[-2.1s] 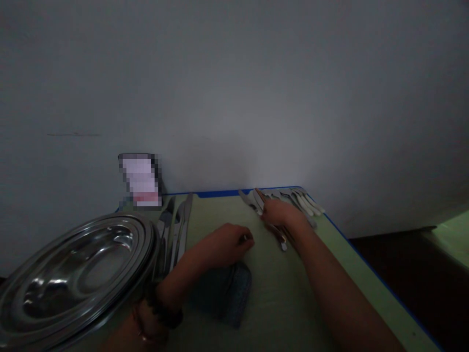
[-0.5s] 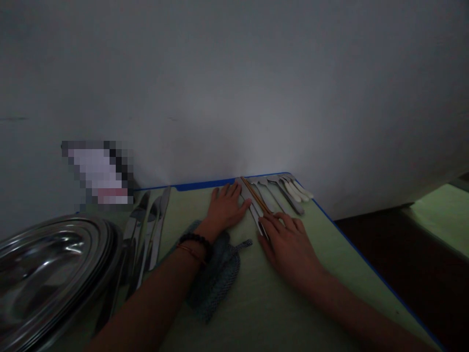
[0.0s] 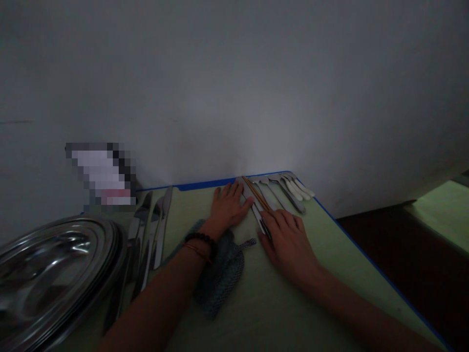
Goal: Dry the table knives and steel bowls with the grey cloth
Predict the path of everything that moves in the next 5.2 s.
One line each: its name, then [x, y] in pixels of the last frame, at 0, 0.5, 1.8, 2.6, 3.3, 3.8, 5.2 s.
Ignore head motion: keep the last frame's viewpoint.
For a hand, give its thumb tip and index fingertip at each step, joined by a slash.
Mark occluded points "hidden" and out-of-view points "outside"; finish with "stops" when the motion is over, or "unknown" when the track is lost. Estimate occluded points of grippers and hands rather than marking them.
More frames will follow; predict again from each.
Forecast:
grey cloth: [221, 274] [219, 263] [225, 229] [226, 222] [220, 214] [217, 214] [214, 227]
steel table knife: [163, 227] [164, 224] [197, 237] [194, 252] [200, 225] [201, 225] [211, 242]
left hand: [251, 197]/[242, 183] [195, 249]/[190, 226] [181, 286]/[189, 254] [168, 291]/[184, 274] [180, 255]/[190, 238] [179, 254]/[176, 243] [200, 270]/[195, 265]
right hand: [262, 232]/[260, 215] [214, 251]/[211, 237] [205, 262]/[216, 233] [226, 239]/[223, 230] [224, 216]/[223, 214] [225, 212]/[224, 210] [203, 217]/[204, 215]

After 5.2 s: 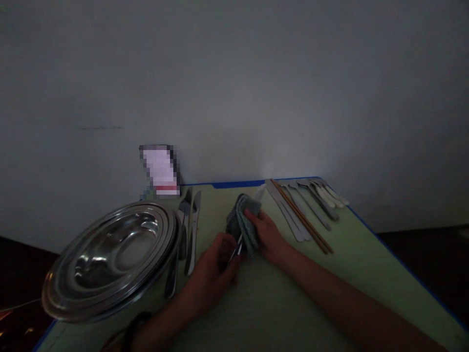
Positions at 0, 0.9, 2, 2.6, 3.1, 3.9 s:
left hand: [241, 255]/[236, 251] [236, 255]/[240, 240] [236, 254]/[237, 242] [237, 256]/[237, 231] stops
right hand: [244, 209]/[242, 208] [248, 205]/[243, 205] [240, 212]/[237, 214] [243, 214]/[238, 213] [241, 220]/[237, 214] [240, 213]/[236, 213]

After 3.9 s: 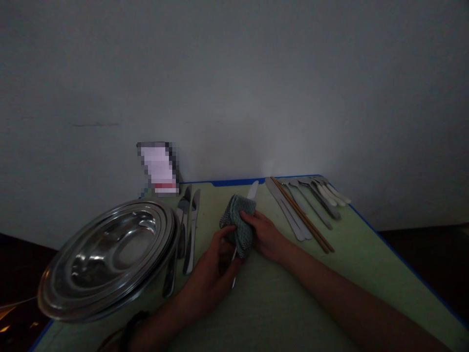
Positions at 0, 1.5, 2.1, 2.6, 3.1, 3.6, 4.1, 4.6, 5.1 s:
grey cloth: [238, 223] [241, 223] [256, 216] [246, 224] [247, 221] [243, 225] [266, 204] [256, 224] [273, 206]
steel table knife: [241, 233] [242, 235] [253, 254] [251, 242] [244, 238] [241, 229] [254, 240] [247, 238] [255, 241]
left hand: [238, 258]/[236, 231] [238, 258]/[237, 238] [246, 325]/[263, 312] [252, 292]/[263, 278] [242, 260]/[238, 247] [237, 245]/[238, 271] [245, 273]/[243, 291] [240, 270]/[242, 282] [244, 269]/[239, 292]
right hand: [239, 211]/[235, 212] [244, 206]/[239, 210] [260, 200]/[250, 203] [251, 201]/[245, 218] [253, 199]/[245, 208] [249, 204]/[243, 211] [271, 185]/[266, 193] [254, 202]/[258, 212] [279, 182]/[278, 195]

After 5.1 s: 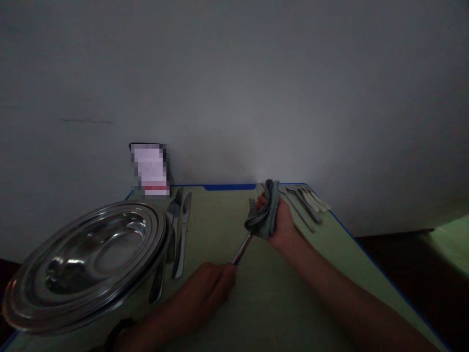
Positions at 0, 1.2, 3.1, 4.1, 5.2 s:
grey cloth: [264, 210] hidden [254, 248] [337, 239] [316, 242]
steel table knife: [246, 243] [239, 249] [230, 215] [291, 243] [281, 243]
left hand: [235, 271]/[230, 295] [235, 263]/[230, 290] [233, 268]/[228, 270] [231, 280]/[226, 302] [227, 269]/[217, 296]

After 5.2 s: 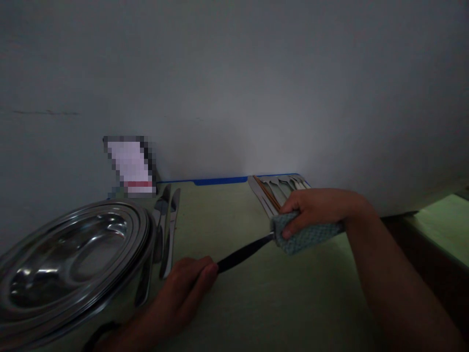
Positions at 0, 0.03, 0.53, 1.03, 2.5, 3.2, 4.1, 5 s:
grey cloth: [304, 234] [308, 231] [316, 225] [268, 279] [238, 213] [227, 226] [243, 205] [248, 208]
steel table knife: [270, 237] [270, 236] [274, 232] [270, 256] [232, 242] [220, 236] [232, 234] [238, 231]
left hand: [213, 266]/[203, 295] [213, 266]/[203, 295] [220, 268]/[214, 290] [221, 271]/[212, 294] [226, 285]/[238, 269] [221, 265]/[228, 254] [222, 282]/[236, 265] [226, 289]/[231, 266]
right hand: [286, 238]/[288, 236] [290, 234]/[290, 233] [290, 226]/[295, 229] [240, 282]/[254, 269] [243, 191]/[236, 209] [220, 220]/[220, 209] [249, 191]/[243, 194] [254, 184]/[245, 194]

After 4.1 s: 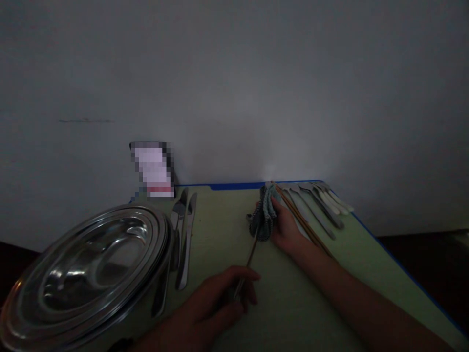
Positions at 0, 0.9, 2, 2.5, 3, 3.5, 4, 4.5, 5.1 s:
grey cloth: [263, 214] [269, 218] [271, 220] [258, 222] [267, 220] [255, 229] [256, 239] [255, 242] [260, 236]
steel table knife: [254, 248] [259, 245] [255, 248] [248, 254] [253, 258] [243, 253] [245, 255] stops
left hand: [244, 305]/[258, 285] [247, 313]/[252, 284] [253, 296]/[251, 301] [249, 288]/[241, 307] [248, 305]/[237, 326] [238, 275]/[248, 298] [249, 284]/[243, 304] [249, 295]/[242, 304] [249, 289]/[239, 309]
right hand: [269, 199]/[263, 202] [276, 192]/[266, 202] [278, 190]/[270, 207] [261, 197]/[255, 208] [273, 193]/[260, 203] [256, 203]/[253, 208] [256, 217]/[248, 221] [259, 210]/[254, 218] [265, 193]/[247, 206]

